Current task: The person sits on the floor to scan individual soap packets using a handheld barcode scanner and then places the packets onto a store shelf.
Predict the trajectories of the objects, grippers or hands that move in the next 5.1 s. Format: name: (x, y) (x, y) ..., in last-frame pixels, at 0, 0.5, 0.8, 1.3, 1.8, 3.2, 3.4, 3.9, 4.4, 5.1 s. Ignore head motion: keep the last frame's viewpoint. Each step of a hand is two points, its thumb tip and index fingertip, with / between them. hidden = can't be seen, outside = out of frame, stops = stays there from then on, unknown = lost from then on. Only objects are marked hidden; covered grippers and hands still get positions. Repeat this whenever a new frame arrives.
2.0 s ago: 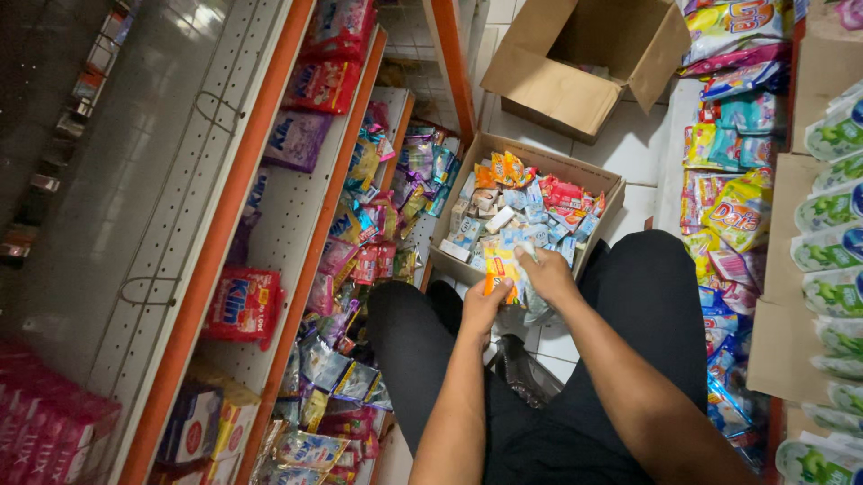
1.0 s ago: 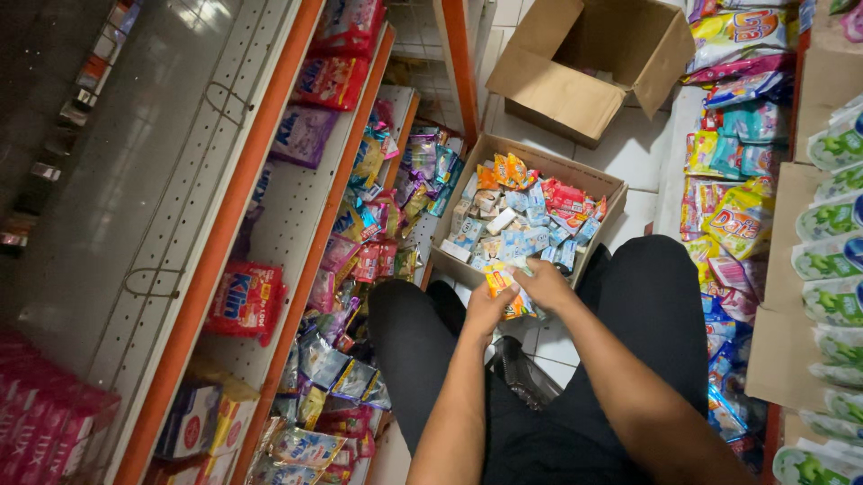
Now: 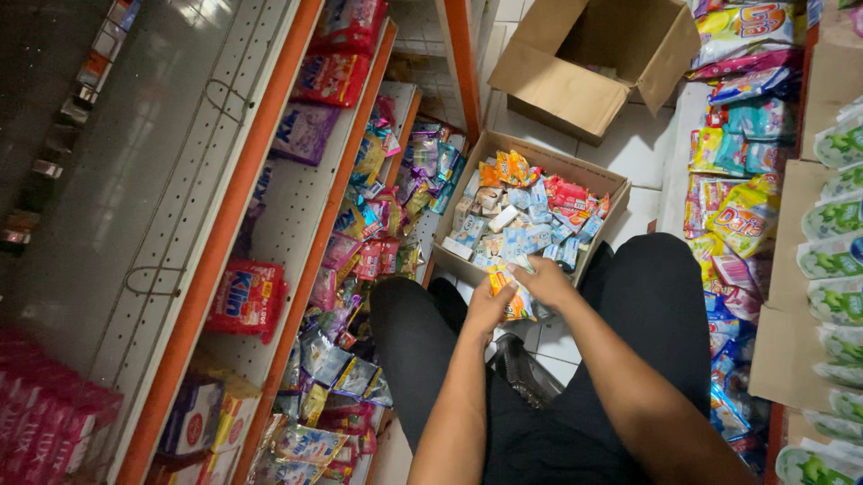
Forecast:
orange and yellow soap packet: (511, 291) (510, 296) (513, 299) (515, 302) (515, 291) (499, 275) (495, 275) (499, 280) (507, 281) (500, 283)
pale green wiping cloth: (533, 287) (517, 276) (514, 274) (511, 272) (535, 289) (530, 296) (532, 301) (527, 304) (538, 297) (526, 305)
left hand: (515, 286)/(515, 278) (524, 305)/(516, 281) (526, 311)/(518, 282) (530, 311)/(513, 275) (524, 306)/(504, 275) (501, 277)/(496, 267) (492, 273)/(491, 263) (491, 270)/(496, 265) (496, 273)/(503, 266) (501, 277)/(499, 264)
right hand: (511, 271)/(512, 271) (507, 281)/(514, 278) (504, 278)/(513, 277) (504, 276)/(509, 276) (520, 265)/(522, 263) (511, 269)/(512, 275) (511, 263)/(514, 276) (499, 276)/(502, 273) (528, 246)/(520, 265) (504, 266)/(500, 274)

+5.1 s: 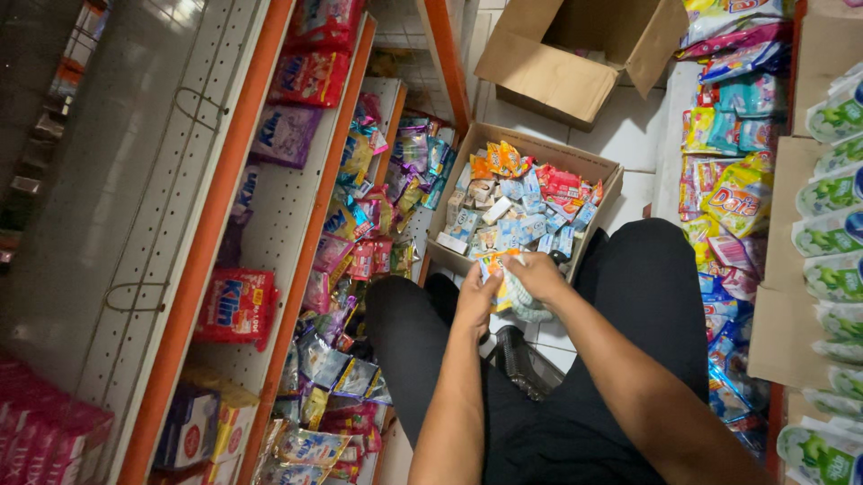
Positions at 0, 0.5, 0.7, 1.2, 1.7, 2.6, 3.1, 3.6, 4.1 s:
orange and yellow soap packet: (500, 278) (503, 281) (509, 282) (507, 283) (512, 288) (510, 292) (515, 294) (522, 295) (529, 301)
pale green wiping cloth: (527, 298) (529, 297) (536, 299) (538, 300) (541, 302) (537, 303) (541, 289) (546, 287) (549, 296)
left hand: (500, 271)/(498, 258) (511, 282)/(506, 259) (517, 285)/(511, 262) (509, 280)/(505, 262) (516, 285)/(511, 266) (513, 288)/(509, 266) (523, 304)/(520, 284) (531, 304)/(529, 288) (535, 310)/(536, 296)
right hand: (503, 260)/(500, 268) (508, 254)/(506, 262) (518, 245)/(516, 261) (508, 264)/(513, 265) (507, 259)/(511, 266) (502, 268)/(505, 267) (522, 272)/(522, 267) (527, 251)/(534, 254) (515, 267)/(523, 264)

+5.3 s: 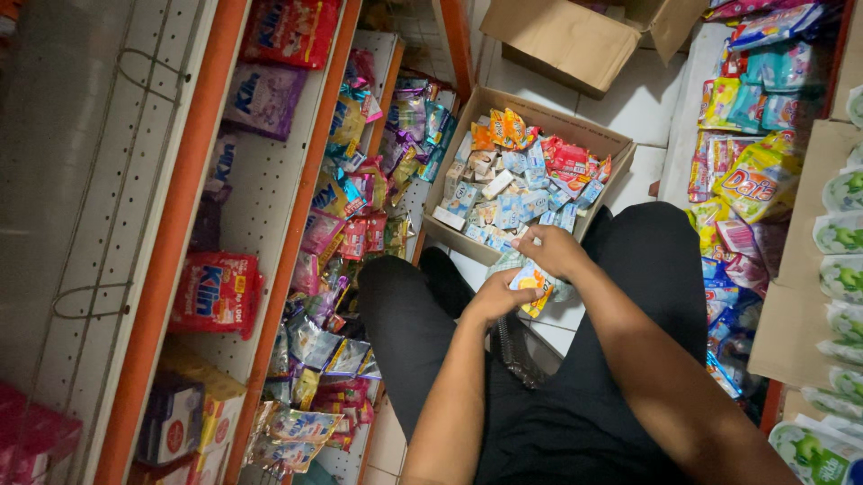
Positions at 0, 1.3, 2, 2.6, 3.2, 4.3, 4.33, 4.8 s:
orange and yellow soap packet: (531, 286) (533, 287) (534, 286) (535, 286) (534, 288) (508, 256) stops
pale green wiping cloth: (514, 264) (514, 264) (513, 263) (515, 262) (515, 263) (548, 279) stops
left hand: (539, 295)/(542, 285) (542, 295)/(543, 284) (541, 294)/(543, 282) (543, 294)/(544, 283) (542, 295)/(543, 284) (507, 256)/(513, 247) stops
right hand: (515, 246)/(526, 249) (515, 247)/(526, 248) (515, 247)/(525, 248) (516, 247)/(527, 249) (515, 248)/(527, 250) (525, 235)/(525, 229) (525, 234)/(525, 231) (526, 226)/(528, 235)

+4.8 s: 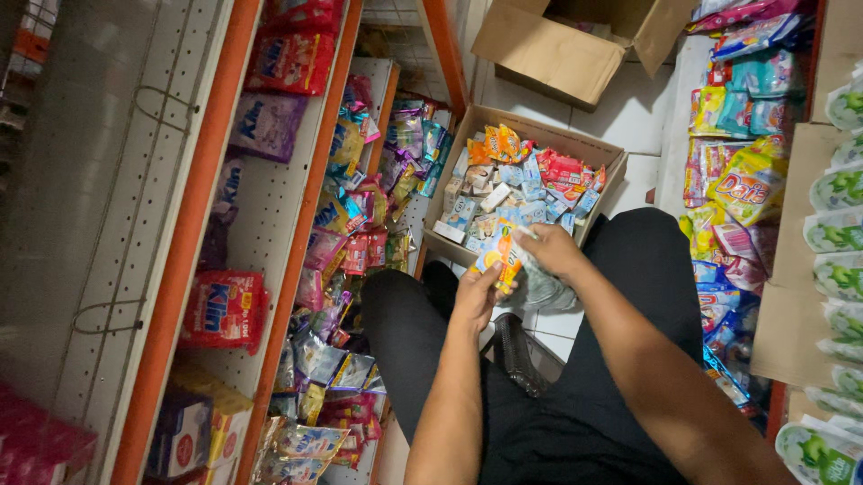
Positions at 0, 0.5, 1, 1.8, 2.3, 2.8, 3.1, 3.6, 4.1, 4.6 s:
orange and yellow soap packet: (502, 261) (506, 260) (507, 267) (513, 274) (513, 273) (513, 274) (513, 275) (514, 278) (501, 268) (511, 276)
left hand: (500, 264)/(505, 257) (507, 267)/(509, 259) (512, 272)/(513, 263) (521, 279)/(521, 269) (521, 279)/(522, 269) (521, 280)/(522, 268) (521, 281)/(522, 270) (521, 280)/(522, 271) (509, 273)/(505, 262) (516, 283)/(515, 271)
right hand: (517, 235)/(521, 244) (520, 232)/(525, 245) (516, 240)/(519, 239) (510, 244)/(518, 250) (510, 245)/(518, 247) (510, 245)/(517, 246) (509, 247)/(516, 246) (510, 253)/(514, 252) (512, 243)/(514, 245) (507, 246)/(510, 246)

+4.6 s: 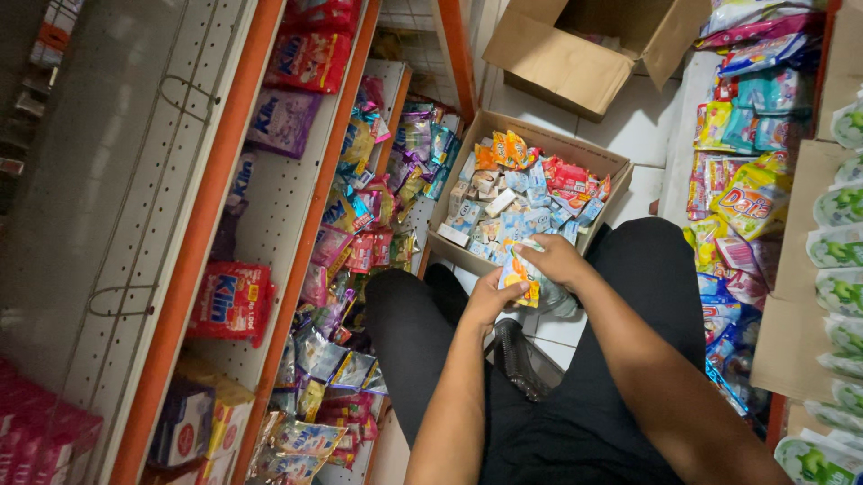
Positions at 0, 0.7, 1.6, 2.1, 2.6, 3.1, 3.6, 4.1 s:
orange and yellow soap packet: (519, 279) (520, 280) (508, 269) (519, 268) (516, 273) (521, 279) (516, 277) (501, 275)
pale green wiping cloth: (553, 292) (554, 292) (546, 289) (549, 273) (542, 297) (520, 256) (543, 299) (541, 300)
left hand: (525, 285)/(524, 273) (527, 286)/(526, 274) (508, 271)/(511, 263) (518, 277)/(516, 266) (523, 283)/(522, 271) (519, 280)/(518, 278) (518, 279)/(510, 264) (495, 261)/(494, 254)
right hand: (518, 248)/(520, 248) (517, 251)/(521, 251) (527, 238)/(524, 239) (553, 219)/(543, 226) (521, 232)/(527, 253) (525, 241)/(509, 254) (507, 245)/(516, 254) (504, 249)/(510, 259)

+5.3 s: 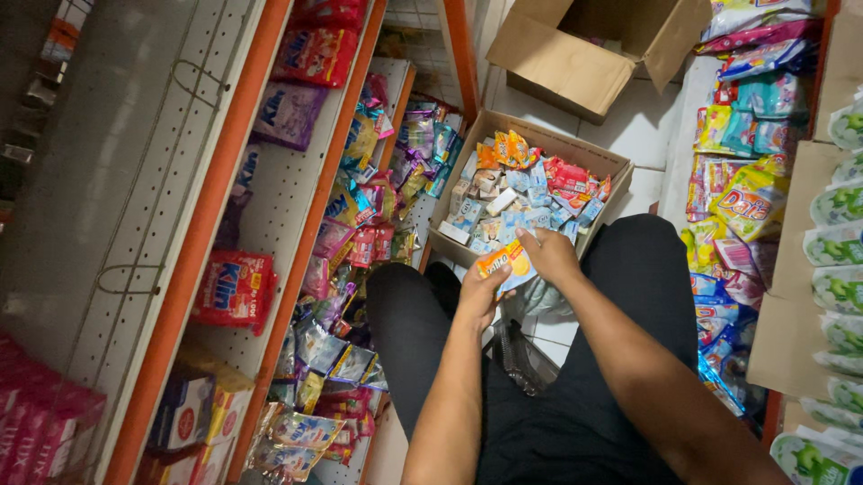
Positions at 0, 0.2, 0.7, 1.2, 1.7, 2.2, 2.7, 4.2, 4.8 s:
pale green wiping cloth: (543, 292) (543, 278) (536, 307) (536, 296) (519, 286) (528, 292) (525, 293) (530, 291) (519, 289)
left hand: (506, 268)/(501, 256) (505, 268)/(498, 259) (515, 276)/(507, 261) (494, 259)/(486, 254) (488, 263)/(494, 255) (490, 261)/(498, 252) (491, 263)/(498, 256) (508, 266)/(505, 254) (489, 254)/(496, 247)
right hand: (517, 231)/(528, 236) (533, 225)/(533, 232) (507, 248)/(515, 260) (521, 232)/(527, 250) (497, 266)/(508, 235) (505, 252)/(523, 261) (503, 254)/(521, 265) (505, 252)/(509, 254) (508, 264)/(513, 262)

